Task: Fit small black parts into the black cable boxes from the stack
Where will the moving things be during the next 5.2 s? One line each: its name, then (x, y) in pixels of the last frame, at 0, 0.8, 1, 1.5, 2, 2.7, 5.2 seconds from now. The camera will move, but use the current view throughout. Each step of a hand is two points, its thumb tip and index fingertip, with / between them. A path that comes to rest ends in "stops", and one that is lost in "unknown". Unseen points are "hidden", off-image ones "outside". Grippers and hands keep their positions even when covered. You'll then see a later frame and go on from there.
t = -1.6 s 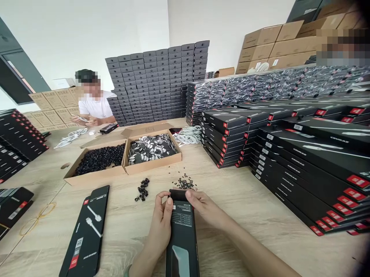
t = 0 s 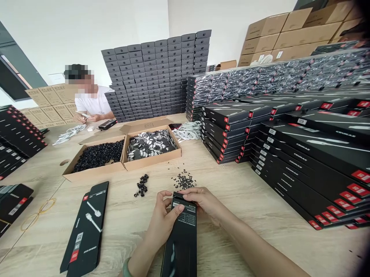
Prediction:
black cable box: (181, 237) (174, 233) (174, 234) (176, 236) (174, 199) (173, 230) (167, 223)
left hand: (182, 202)/(172, 195) (168, 190)/(167, 190) (168, 190)/(167, 191) (168, 190)/(169, 197) (151, 184)/(146, 182) (172, 214)/(193, 219) (163, 196)/(175, 186)
right hand: (184, 196)/(178, 194) (176, 197)/(179, 193) (176, 196)/(179, 194) (178, 194)/(179, 199) (188, 194)/(180, 190) (193, 183)/(186, 178) (178, 168)/(177, 167)

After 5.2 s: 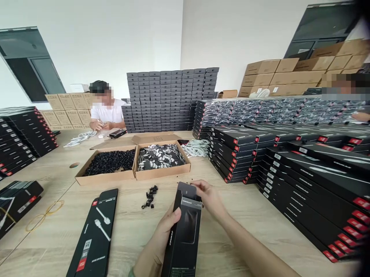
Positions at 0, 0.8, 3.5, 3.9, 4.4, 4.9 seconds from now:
black cable box: (184, 235) (184, 245) (342, 164) (330, 163) stops
black cable box: (95, 235) (95, 235) (119, 199) (195, 222) (190, 214) (195, 238)
left hand: (180, 207)/(189, 199) (193, 217)/(194, 201) (139, 199)/(117, 187) (192, 219)/(189, 199) (198, 213)/(185, 199) (185, 201)/(185, 214)
right hand: (191, 182)/(189, 181) (201, 203)/(203, 193) (324, 180)/(330, 165) (196, 189)/(197, 179) (197, 198)/(191, 202) (196, 198)/(192, 207)

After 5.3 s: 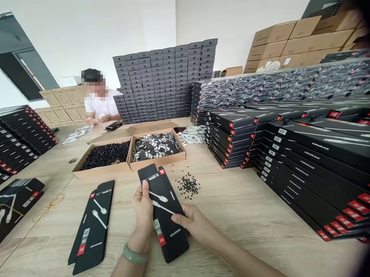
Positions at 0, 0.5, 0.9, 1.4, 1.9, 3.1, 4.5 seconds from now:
black cable box: (163, 212) (168, 207) (190, 221) (188, 229) (187, 230) (183, 236) (186, 213)
left hand: (147, 180)/(153, 185) (165, 185)/(164, 180) (182, 196)/(172, 182) (178, 193)/(181, 199) (184, 195)/(184, 194) (181, 197)/(181, 199) (158, 182)/(154, 184)
right hand: (169, 217)/(168, 220) (179, 225)/(170, 199) (192, 189)/(189, 181) (189, 190)/(191, 203) (193, 187)/(182, 183) (189, 200)/(181, 195) (187, 209)/(185, 203)

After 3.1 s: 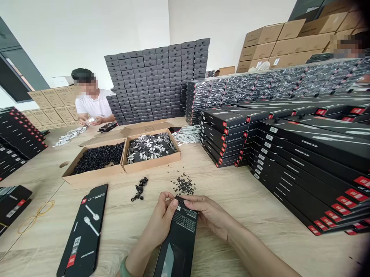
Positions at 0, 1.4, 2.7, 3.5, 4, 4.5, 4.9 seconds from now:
black cable box: (178, 239) (181, 215) (175, 232) (172, 232) (172, 225) (171, 218) (169, 225)
left hand: (175, 198)/(176, 200) (152, 184)/(149, 186) (172, 207)/(191, 228) (173, 206)/(187, 208) (161, 202)/(188, 212) (163, 194)/(179, 194) (175, 201)/(179, 186)
right hand: (184, 201)/(176, 196) (182, 211)/(180, 204) (193, 190)/(189, 182) (195, 181)/(194, 184) (142, 183)/(145, 179) (175, 175)/(174, 177) (185, 185)/(191, 176)

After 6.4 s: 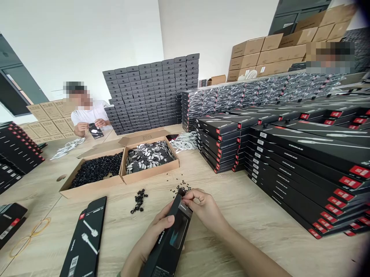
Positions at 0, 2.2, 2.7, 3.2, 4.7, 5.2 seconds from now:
black cable box: (169, 239) outside outside outside hidden hidden
black cable box: (85, 239) hidden hidden (157, 217) (165, 216) (183, 234)

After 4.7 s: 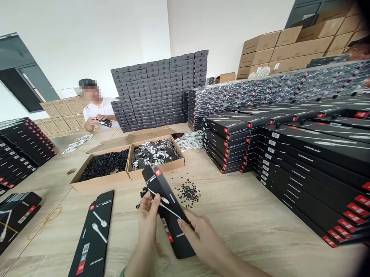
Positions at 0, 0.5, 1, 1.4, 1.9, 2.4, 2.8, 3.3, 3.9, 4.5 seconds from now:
black cable box: (169, 213) (188, 232) (187, 234) (188, 238) (187, 242) (184, 246) (183, 249) (181, 250) (179, 251) (178, 245)
left hand: (158, 194)/(156, 190) (182, 213)/(179, 201) (172, 205)/(163, 191) (170, 205)/(173, 207) (177, 206)/(181, 213) (180, 211)/(176, 206) (181, 212)/(176, 210) (181, 212)/(176, 210) (178, 209)/(177, 205) (173, 204)/(175, 204)
right hand: (177, 221)/(168, 215) (189, 197)/(186, 185) (187, 198)/(186, 190) (185, 202)/(184, 206) (187, 196)/(181, 191) (189, 202)/(183, 207) (185, 204)/(180, 209) (184, 209)/(176, 207) (184, 217)/(173, 207) (187, 201)/(186, 211)

